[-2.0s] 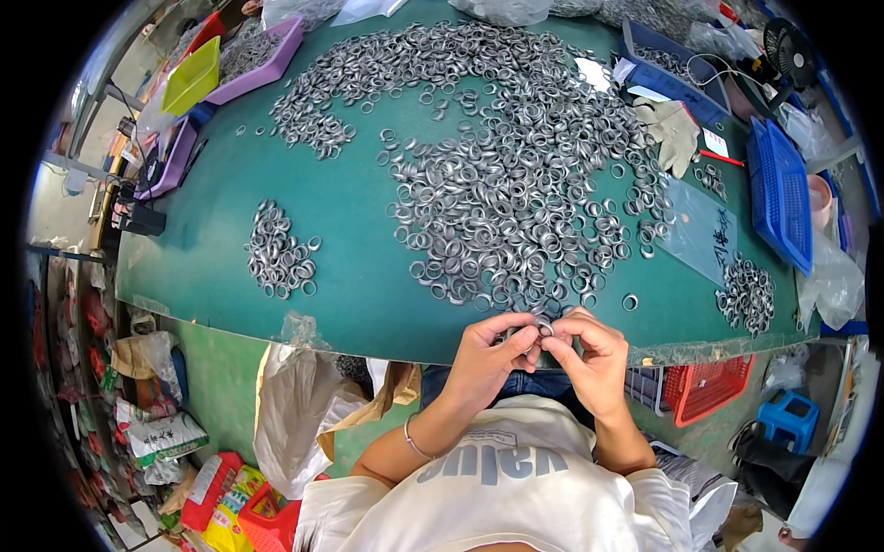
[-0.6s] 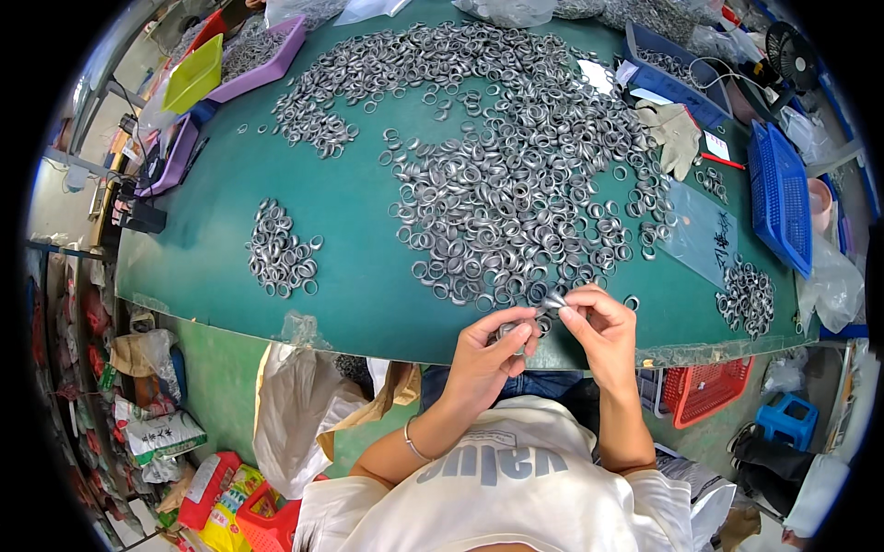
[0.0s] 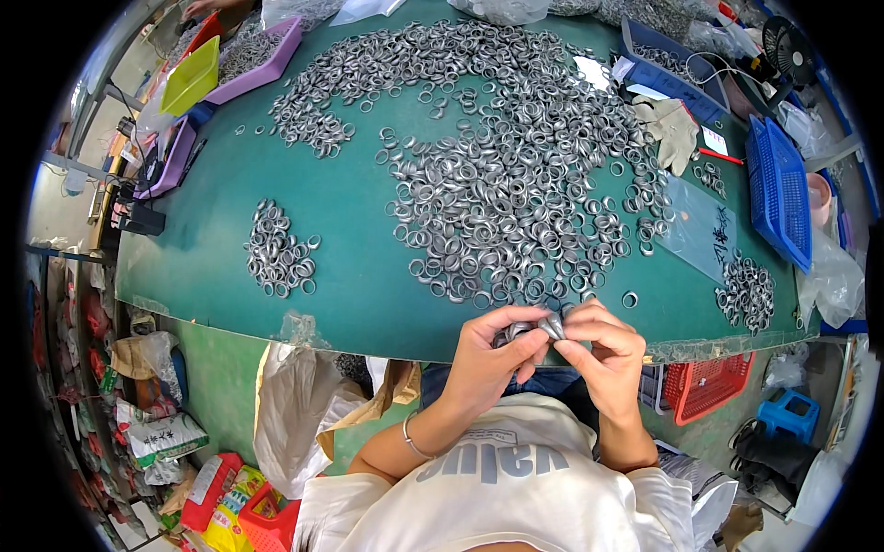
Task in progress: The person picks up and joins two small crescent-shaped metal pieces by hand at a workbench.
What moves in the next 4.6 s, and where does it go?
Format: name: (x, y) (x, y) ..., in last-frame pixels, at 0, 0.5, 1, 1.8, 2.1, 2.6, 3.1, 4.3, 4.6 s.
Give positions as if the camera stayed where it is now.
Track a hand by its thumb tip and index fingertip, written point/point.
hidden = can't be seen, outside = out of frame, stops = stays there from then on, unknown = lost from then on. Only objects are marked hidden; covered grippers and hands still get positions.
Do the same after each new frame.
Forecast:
bunch of silver metal rings: (515, 334) (514, 336) (509, 341) (508, 342) (510, 343) (513, 345) (513, 346) (504, 304) (512, 314)
pair of silver metal rings: (552, 326) (562, 324) (559, 336) (557, 345) (557, 346) (561, 348) (561, 349) hidden hidden
left hand: (539, 331)/(546, 314) (539, 334)/(549, 319) (544, 348)/(552, 323) (538, 346)/(548, 330) (541, 346)/(550, 332) (545, 348)/(555, 333) (547, 348)/(553, 334) (527, 302)/(530, 285) (536, 312)/(538, 291)
right hand: (556, 347)/(559, 333) (568, 341)/(566, 329) (579, 334)/(569, 342) (555, 363)/(558, 354) (553, 367)/(554, 356) (556, 368)/(554, 357) (563, 366)/(555, 357) (586, 233)/(576, 238) (552, 323)/(556, 313)

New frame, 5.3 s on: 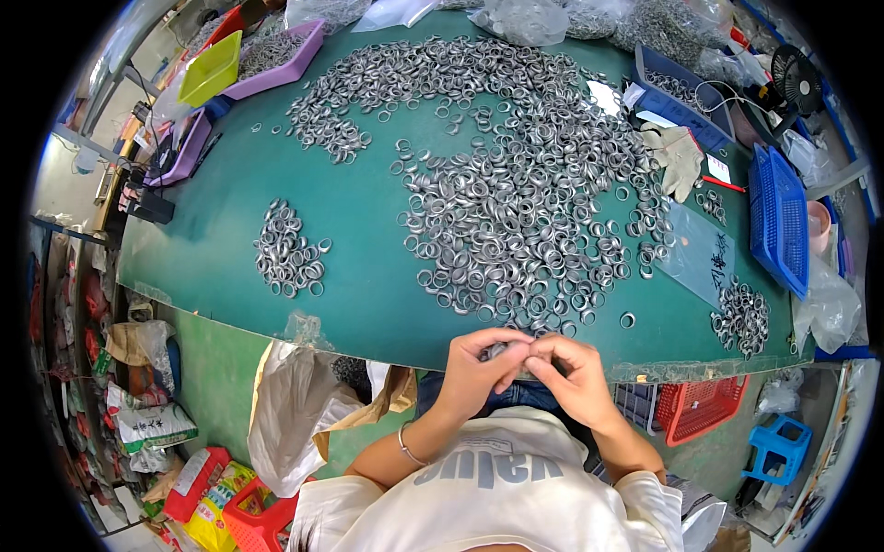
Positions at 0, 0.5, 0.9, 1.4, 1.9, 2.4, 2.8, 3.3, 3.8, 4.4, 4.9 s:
silver metal ring: hidden (551, 274) (542, 328) (539, 334) hidden hidden hidden hidden hidden hidden hidden
silver metal ring: hidden hidden hidden hidden (556, 293) (548, 333) (546, 341) (543, 345) hidden hidden hidden
silver metal ring: hidden hidden hidden hidden hidden hidden hidden hidden hidden (541, 288) (535, 335)
left hand: (519, 352)/(529, 338) (502, 344)/(509, 336) (518, 336)/(526, 321) (526, 343)/(535, 333) (508, 334)/(519, 323) (534, 343)/(542, 319) (536, 350)/(543, 332) (530, 346)/(541, 331) (496, 325)/(509, 340) (503, 331)/(516, 317) (521, 336)/(533, 316)
right hand: (537, 364)/(535, 356) (556, 277)/(556, 267) (555, 325)/(548, 325) (543, 353)/(545, 339) (559, 294)/(556, 293) (566, 329)/(550, 330) (562, 337)/(553, 345) (553, 345)/(553, 354) (548, 303)/(554, 293) (547, 298)/(546, 294) (544, 347)/(543, 341)

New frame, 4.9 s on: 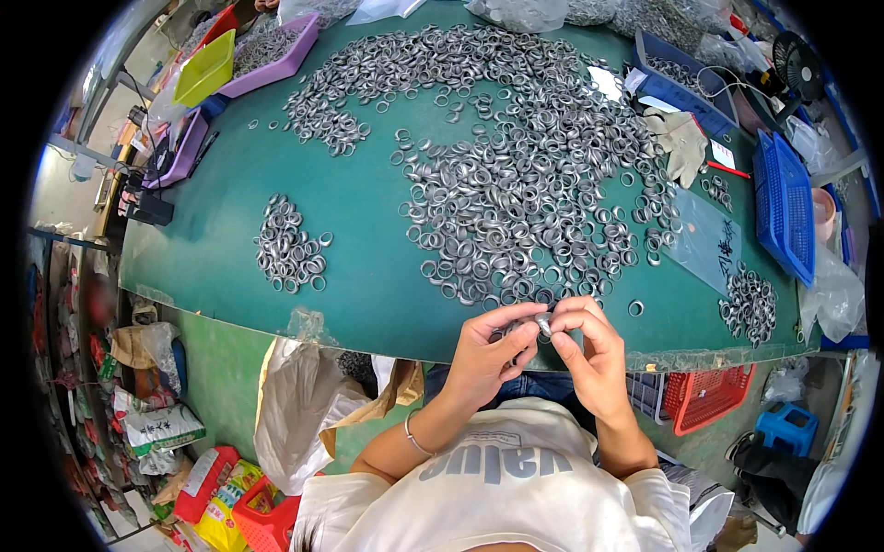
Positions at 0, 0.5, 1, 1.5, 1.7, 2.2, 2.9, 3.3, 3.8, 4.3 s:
bunch of silver metal rings: (511, 331) (508, 340) (500, 344) (504, 349) (508, 351) (512, 356) (514, 357) (515, 355) (513, 359) (513, 363)
silver metal ring: (543, 326) (543, 335) (528, 333) (534, 344) (541, 348) (548, 351) (558, 353) (561, 349) (559, 356) (566, 364)
left hand: (529, 327)/(541, 306) (533, 335)/(537, 332) (528, 341)/(536, 327) (534, 347)/(547, 326) (536, 352)/(551, 329) (539, 359)/(554, 333) (544, 359)/(557, 341) (544, 359)/(556, 340) (545, 365)/(558, 360) (545, 370)/(560, 360)
right hand: (552, 338)/(551, 331) (558, 335)/(558, 330) (549, 327)/(544, 323) (539, 356)/(546, 340) (540, 361)/(552, 346) (552, 366)/(553, 360) (560, 363)/(560, 357) (565, 358)/(563, 354) (570, 364)/(573, 348) (564, 379)/(574, 357)

